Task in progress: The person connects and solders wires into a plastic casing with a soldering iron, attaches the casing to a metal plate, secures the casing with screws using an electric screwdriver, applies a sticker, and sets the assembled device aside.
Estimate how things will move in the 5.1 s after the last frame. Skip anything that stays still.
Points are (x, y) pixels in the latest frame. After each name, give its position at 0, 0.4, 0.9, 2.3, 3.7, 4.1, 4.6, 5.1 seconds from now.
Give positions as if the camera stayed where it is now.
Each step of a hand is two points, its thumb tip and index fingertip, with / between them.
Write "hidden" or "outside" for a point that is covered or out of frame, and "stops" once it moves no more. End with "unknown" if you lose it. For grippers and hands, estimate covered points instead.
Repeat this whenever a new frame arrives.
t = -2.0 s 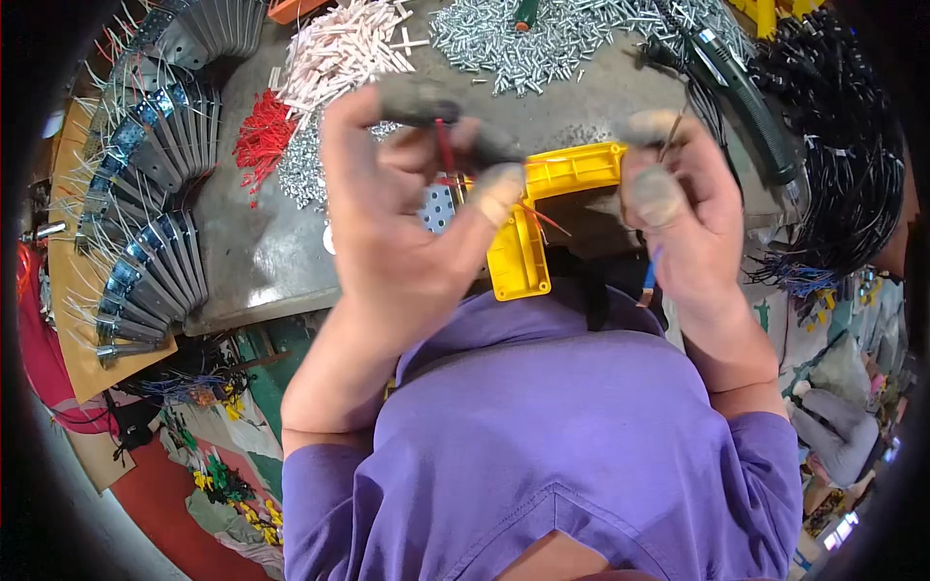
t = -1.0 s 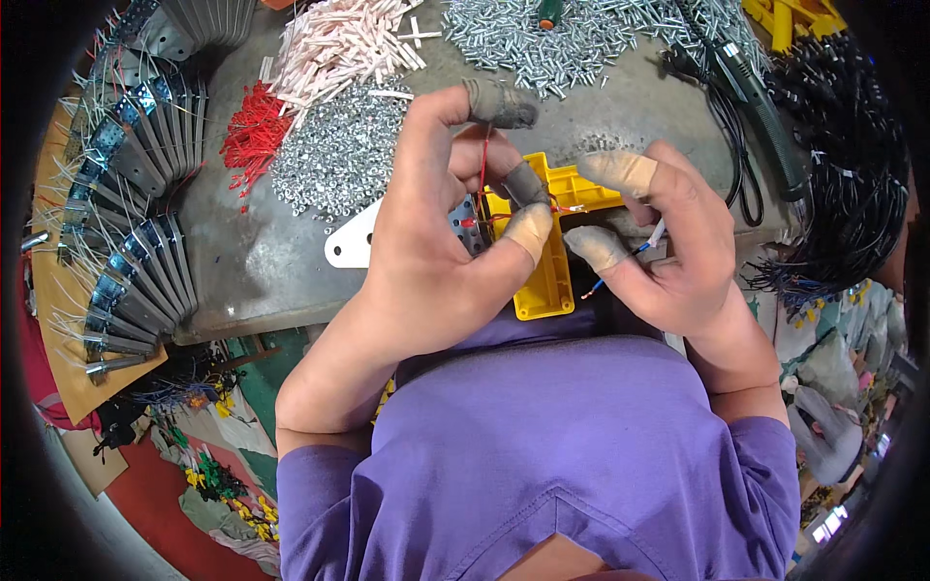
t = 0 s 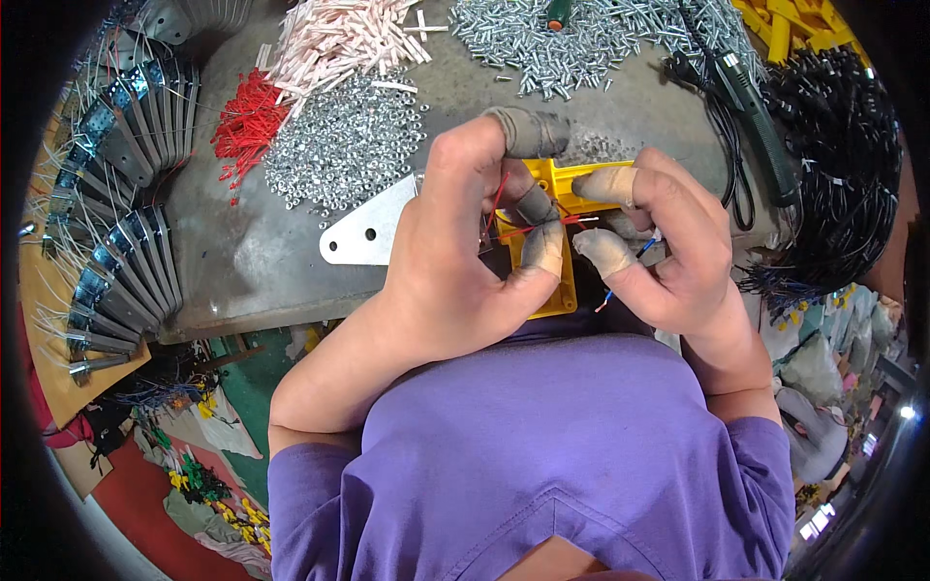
yellow plastic casing half (open base): (561, 200) (561, 200) (561, 200) (561, 200) (529, 212) (555, 237) stops
black power cord with blue and brown leads: (654, 238) (646, 237) (659, 225) (631, 299) (703, 249) (615, 260) stops
left hand: (535, 234)/(515, 128) (539, 231)/(537, 157) (547, 214)/(475, 120) (529, 236)/(518, 171) (527, 193)/(515, 84) (536, 181)/(527, 79) (537, 195)/(522, 85) (550, 195)/(536, 98)
right hand: (597, 239)/(596, 195) (595, 227)/(601, 208) (589, 208)/(584, 186) (577, 231)/(577, 221) (571, 263)/(573, 253) (694, 149)/(603, 119) (598, 200)/(601, 153) (628, 239)/(636, 206)

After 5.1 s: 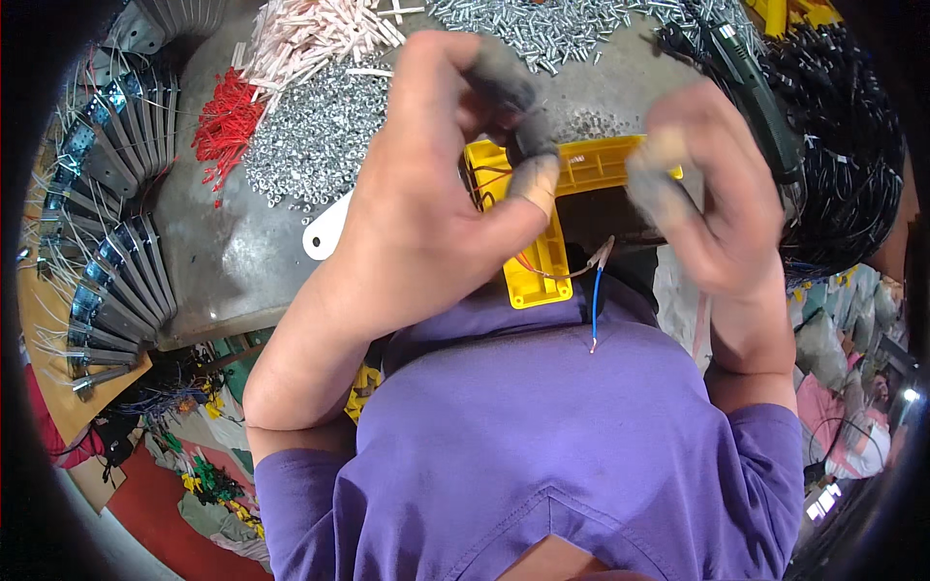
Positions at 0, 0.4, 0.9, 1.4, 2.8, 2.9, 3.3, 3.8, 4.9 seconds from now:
black power cord with blue and brown leads: (606, 250) (608, 259) (641, 192) (649, 176) (641, 175) (637, 203) (675, 155) stops
left hand: (539, 176)/(517, 73) (529, 152)/(478, 66) (539, 174)/(495, 82) (543, 183)/(498, 77) (515, 175)/(559, 118) (527, 179)/(551, 109) (513, 165)/(512, 101) (434, 86)/(391, 35) (342, 132)/(347, 130)
right hand: (625, 221)/(633, 185) (603, 315)/(607, 291) (587, 178)/(590, 153) (585, 178)/(589, 144) (584, 181)/(581, 150) (583, 177)/(588, 154) (646, 201)/(677, 97) (678, 179)/(661, 106) unknown

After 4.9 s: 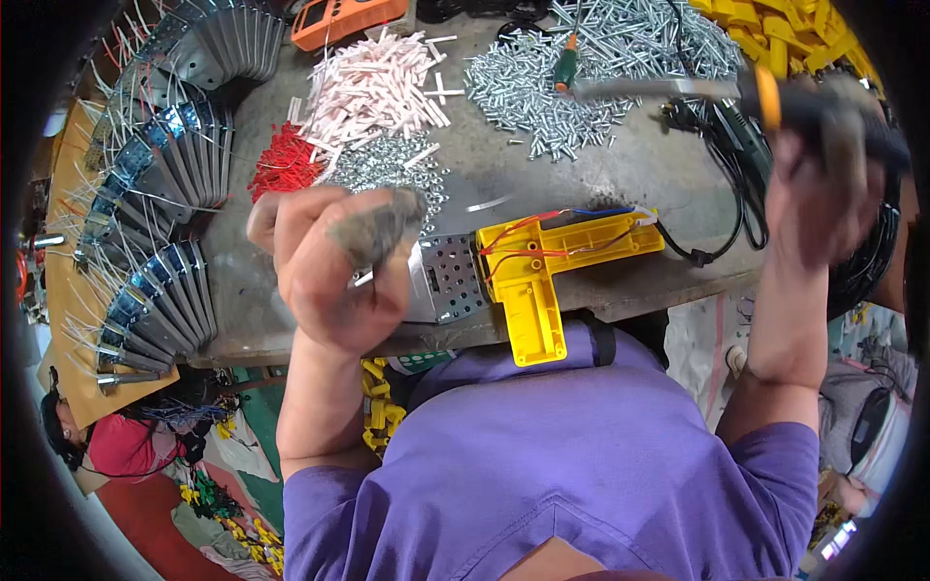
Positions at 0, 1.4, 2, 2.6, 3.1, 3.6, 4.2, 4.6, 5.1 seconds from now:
black power cord with blue and brown leads: (666, 232) (666, 232) (666, 232) (666, 232) (666, 232) (666, 232) (671, 208) (659, 227) (609, 192)
soldering iron with black and orange handle: (763, 96) (764, 242) (751, 264) (749, 271) (764, 179) hidden hidden hidden hidden
thin solder wire: (487, 205) (514, 259) (517, 258) (527, 262) (498, 226) (250, 133) stops
white insulating sleeve: hidden hidden hidden hidden hidden hidden (619, 187) (563, 226) (560, 220)
left hand: (391, 212)/(398, 215) (454, 263)/(459, 258) (461, 265)/(472, 256) (463, 269)/(483, 261) (453, 240)/(473, 224) (537, 129)/(539, 98) (603, 200)/(599, 147) (535, 255)/(516, 179) (610, 284)/(621, 274)
right hand: (838, 109)/(826, 81) (841, 259)/(830, 219) (819, 282)/(836, 242) (819, 289)/(834, 243) (828, 182)/(846, 155) outside (630, 191)/(626, 166) (605, 231)/(594, 214) (646, 218)/(627, 212)

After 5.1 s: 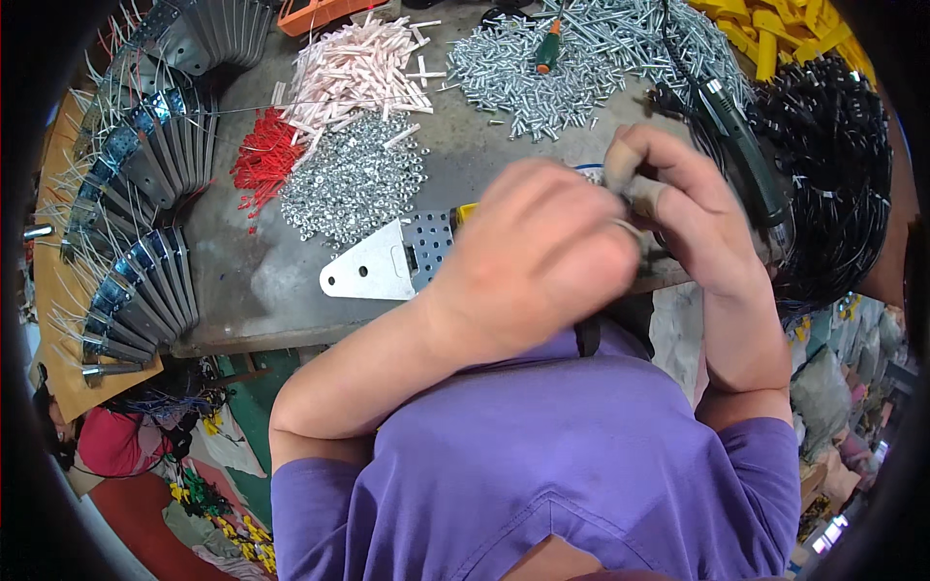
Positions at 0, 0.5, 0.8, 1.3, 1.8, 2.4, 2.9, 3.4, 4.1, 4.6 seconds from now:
yellow plastic casing half (open base): (466, 214) (466, 214) (466, 214) (466, 214) (466, 214) (525, 251) (525, 250) (522, 253) (520, 247) (519, 242)
metal plate with perforated bracket: (389, 260) (389, 260) (389, 260) (389, 260) (389, 260) (367, 259) (364, 261) (368, 260) (377, 234) (377, 234)
black power cord with blue and brown leads: (596, 167) (600, 172) (589, 175) (592, 181) (594, 191) (596, 206) (648, 282) stops
small green and orange screwdriver: (548, 48) (548, 48) (548, 48) (548, 48) (548, 48) (548, 48) (575, 74) (632, 142) (646, 51) (648, 17)
white insulating sleeve: hidden (566, 226) (566, 227) (558, 231) (563, 239) (560, 249) stops
left hand: (597, 261)/(607, 246) (528, 242)/(515, 236) (525, 241)/(517, 233) (526, 250)/(513, 230) (492, 224)/(505, 163) (499, 236)/(521, 194) (487, 238)/(507, 194) (503, 229)/(521, 188) (685, 286)/(662, 191) (513, 208)/(489, 149)
right hand: (633, 194)/(614, 188) (599, 227)/(602, 214) (597, 224)/(599, 216) (580, 232)/(582, 217) (585, 238)/(584, 224) (588, 220)/(581, 188) (570, 5)/outside (694, 65)/(624, 193) (518, 274)/(479, 283) (587, 24)/(571, 18)

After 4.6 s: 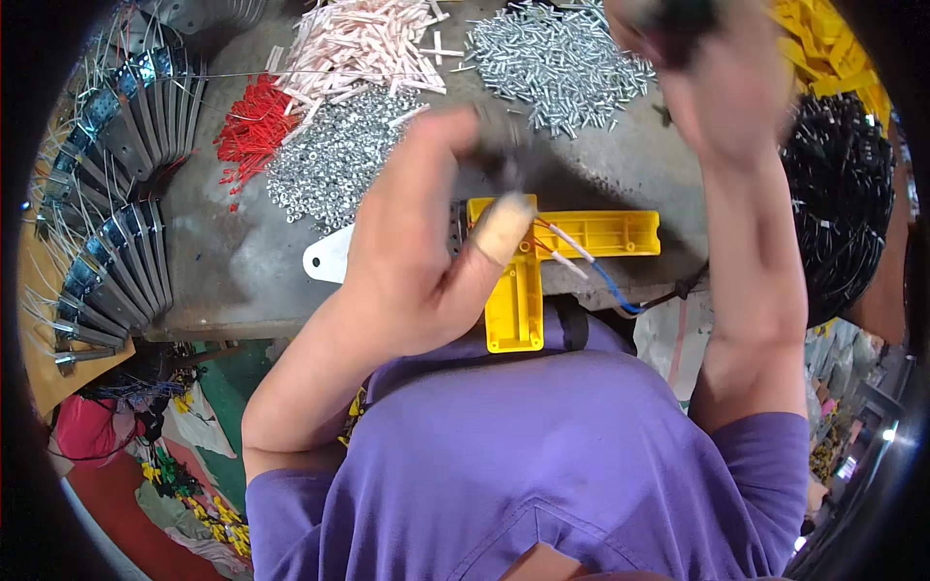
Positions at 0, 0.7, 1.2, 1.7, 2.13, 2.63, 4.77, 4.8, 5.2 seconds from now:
yellow plastic casing half (open base): (529, 247) (517, 248) (530, 234) (530, 234) (529, 246) (512, 244) (516, 228) (515, 228) hidden
metal plate with perforated bracket: (334, 256) (347, 261) (362, 253) (362, 253) (350, 252) (382, 241) (389, 244) stops
black power cord with blue and brown leads: (661, 299) (661, 299) (653, 298) (650, 224) (600, 224) (684, 230) (615, 220) (614, 219) (685, 228)
small green and orange screwdriver: (680, 26) (591, 36) stops
yellow plastic casing half (cover): hidden hidden hidden hidden hidden hidden (775, 229) (765, 226) (532, 239)
white insulating sleeve: (571, 243) (566, 247) (563, 249) (503, 197) hidden hidden hidden hidden hidden
white insulating sleeve: (570, 264) (570, 264) (566, 285) (555, 247) hidden hidden hidden hidden hidden
left hand: (525, 209)/(504, 143) (480, 235)/(503, 172) (502, 306)/(540, 251) (485, 253)/(470, 185) (469, 238)/(516, 154) (519, 352)/(522, 315) (517, 331)/(541, 296) (519, 330)/(544, 295) (518, 341)/(546, 285)
right hand: (618, 23)/(600, 14) (537, 293)/(539, 227) (695, 305)/(695, 267) (653, 235)/(656, 210) (600, 262)/(595, 210) (551, 245)/(531, 223) (735, 249)/(696, 194) (737, 231)/(705, 170) (567, 255)/(566, 184)

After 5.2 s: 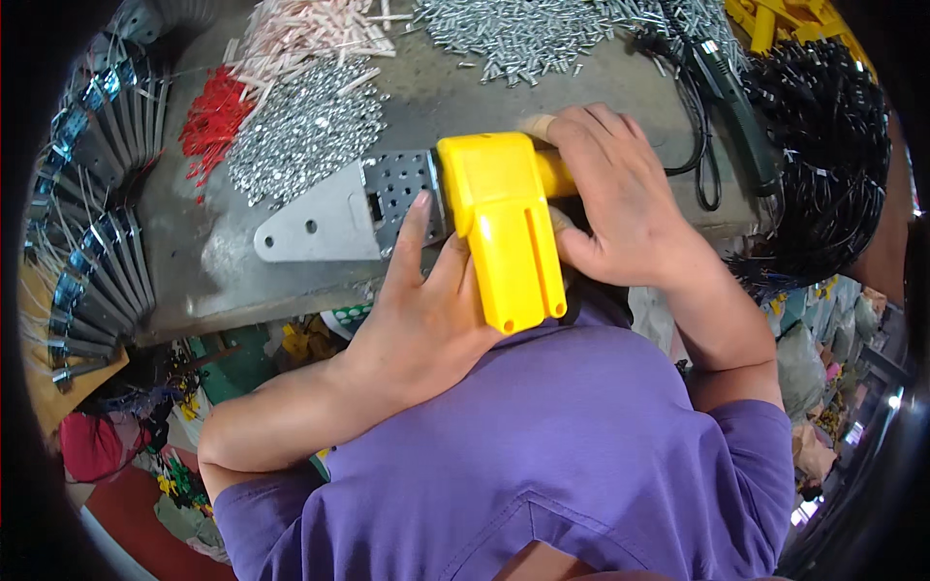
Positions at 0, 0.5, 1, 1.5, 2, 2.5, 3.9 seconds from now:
metal plate with perforated bracket: (352, 215) (325, 201) (325, 226) (301, 233) (361, 217) stops
left hand: (500, 307)/(526, 245) (480, 257)/(539, 227) (485, 293)/(540, 213) (509, 269)/(532, 160) (467, 64)/(483, 12) (435, 328)/(442, 302) (482, 334)/(485, 291)
right hand: (546, 210)/(539, 133) (544, 192)/(545, 147) (537, 186)/(541, 146) (593, 81)/(568, 52) (562, 304)/(528, 277) (590, 54)/(583, 32) (639, 166)/(601, 102)

